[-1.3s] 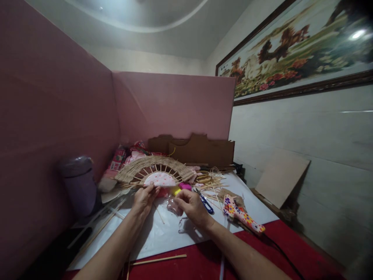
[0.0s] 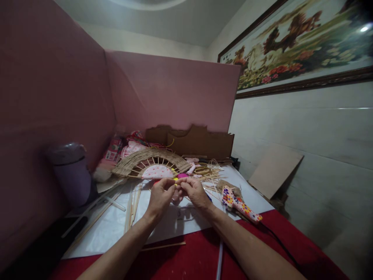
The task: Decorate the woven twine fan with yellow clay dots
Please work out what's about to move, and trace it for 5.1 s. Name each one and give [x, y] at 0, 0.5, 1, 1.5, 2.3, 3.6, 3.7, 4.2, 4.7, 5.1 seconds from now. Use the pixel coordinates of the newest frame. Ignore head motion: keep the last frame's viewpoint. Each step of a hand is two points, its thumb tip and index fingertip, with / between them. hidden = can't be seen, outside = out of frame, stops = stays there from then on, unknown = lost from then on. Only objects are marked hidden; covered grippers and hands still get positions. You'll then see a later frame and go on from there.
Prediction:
left hand: [180, 185]/[179, 185] [175, 183]/[176, 188] [180, 183]/[180, 188] [181, 184]/[182, 190] [179, 184]/[180, 189] [178, 191]/[177, 194] [180, 189]/[178, 191] [178, 187]/[176, 185] [155, 167]/[150, 178] [153, 169]/[147, 178]
right hand: [179, 183]/[176, 184] [180, 186]/[174, 184] [177, 183]/[175, 188] [178, 180]/[176, 186] [180, 186]/[179, 180] [178, 192]/[178, 182] [181, 186]/[181, 181] [185, 178]/[188, 188] [190, 174]/[193, 185] [185, 178]/[187, 184]

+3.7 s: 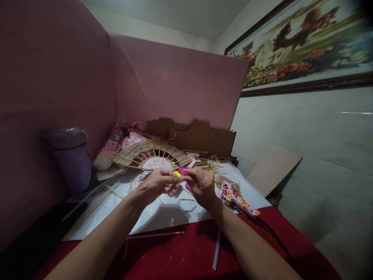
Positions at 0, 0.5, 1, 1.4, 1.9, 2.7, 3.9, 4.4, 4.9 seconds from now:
red cord with beads: hidden hidden hidden hidden hidden [142, 132] [170, 131] [172, 167] [178, 167]
left hand: [181, 181]/[180, 183] [179, 178]/[177, 177] [157, 158]/[151, 168] [154, 160]/[148, 168] [160, 165]/[158, 174] [162, 167]/[162, 177] [145, 153]/[146, 158] [151, 153]/[153, 157] [157, 156]/[157, 163]
right hand: [183, 177]/[182, 173] [187, 170]/[189, 180] [192, 167]/[194, 178] [186, 171]/[188, 176] [182, 157]/[185, 165] [148, 134]/[146, 133] [168, 133]/[172, 138] [174, 169]/[177, 175] [178, 170]/[182, 174]

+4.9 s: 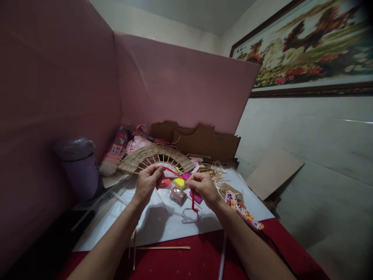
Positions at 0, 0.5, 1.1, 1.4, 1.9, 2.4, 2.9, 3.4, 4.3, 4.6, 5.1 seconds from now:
red cord with beads: [186, 180] [183, 186] [183, 176] [196, 174] [191, 170] [204, 168] [211, 164] [211, 163] [210, 179] [210, 180] [209, 183]
left hand: [165, 167]/[164, 174] [161, 168]/[159, 173] [158, 163]/[162, 163] [194, 196]/[194, 202] [183, 184]/[187, 190] [184, 183]/[186, 191] [183, 181]/[185, 191] [182, 180]/[178, 178] [183, 183]/[181, 186] [184, 183]/[180, 184] [185, 183]/[181, 188]
right hand: [185, 182]/[189, 187] [181, 188]/[186, 191] [184, 179]/[188, 183] [196, 166]/[197, 170] [189, 173]/[185, 177] [188, 172]/[193, 179] [183, 177]/[186, 183] [183, 176]/[183, 182] [183, 178]/[183, 181] stops

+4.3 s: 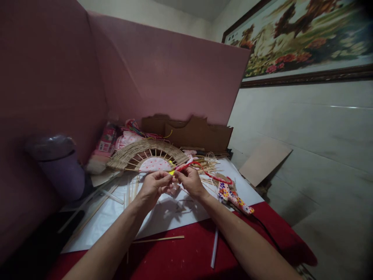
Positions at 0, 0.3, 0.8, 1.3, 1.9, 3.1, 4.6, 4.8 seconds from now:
red cord with beads: [201, 170] [201, 171] [200, 174] [200, 186] [199, 185] [202, 169] [200, 184] [199, 203]
left hand: [174, 176]/[172, 179] [175, 176]/[172, 177] [176, 176]/[173, 181] [178, 177]/[171, 182] [175, 178]/[171, 180] [175, 177]/[176, 176] [169, 179]/[170, 181] [166, 181]/[168, 182]
right hand: [174, 172]/[175, 174] [175, 172]/[175, 173] [175, 172]/[175, 174] [174, 176]/[173, 179] [174, 177]/[172, 178] [177, 172]/[177, 175] [172, 174]/[173, 175] [172, 179]/[170, 180]

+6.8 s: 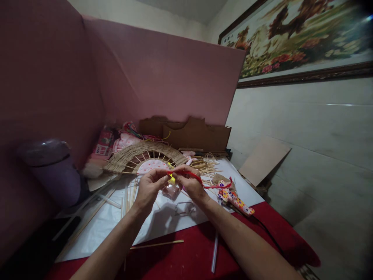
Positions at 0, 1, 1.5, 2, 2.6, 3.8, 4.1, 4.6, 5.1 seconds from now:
red cord with beads: [202, 184] [206, 183] [204, 183] [203, 186] [203, 185] [202, 179] [202, 176] [204, 179] [198, 171]
left hand: [171, 175]/[170, 174] [173, 180]/[172, 179] [170, 184]/[168, 185] unknown
right hand: [173, 174]/[172, 173] [173, 177]/[171, 176] [171, 178]/[171, 180] [172, 177]/[173, 179] [175, 173]/[177, 175] [174, 173]/[176, 174] [174, 174]/[176, 174] [172, 177]/[173, 178] [171, 179]/[171, 182]

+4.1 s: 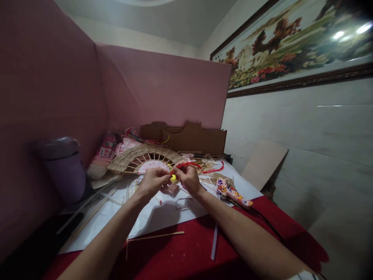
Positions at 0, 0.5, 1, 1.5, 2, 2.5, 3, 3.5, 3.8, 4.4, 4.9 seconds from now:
red cord with beads: [199, 169] [200, 171] [195, 163] [193, 163] [195, 164] [195, 165] [194, 167] [200, 179] [203, 179] [194, 193] [193, 182]
small red bead: [161, 202] [161, 202] [161, 202] [161, 202] [162, 193] [164, 182] [166, 172] hidden hidden hidden hidden
left hand: [176, 175]/[172, 178] [171, 171]/[170, 169] [171, 169]/[168, 174] [168, 169]/[165, 174] [160, 202]/[161, 202] [167, 186]/[164, 188] [170, 170]/[165, 172] [170, 173]/[166, 175] [169, 174]/[167, 175] [168, 171]/[164, 175] [170, 171]/[167, 174]
right hand: [173, 167]/[175, 169] [171, 170]/[172, 172] [170, 172]/[171, 175] [170, 172]/[171, 175] [173, 169]/[175, 173] [172, 169]/[174, 173] [169, 173]/[171, 177] [170, 175]/[169, 176] [172, 176]/[169, 176] [168, 178]/[166, 179] [168, 175]/[166, 178]

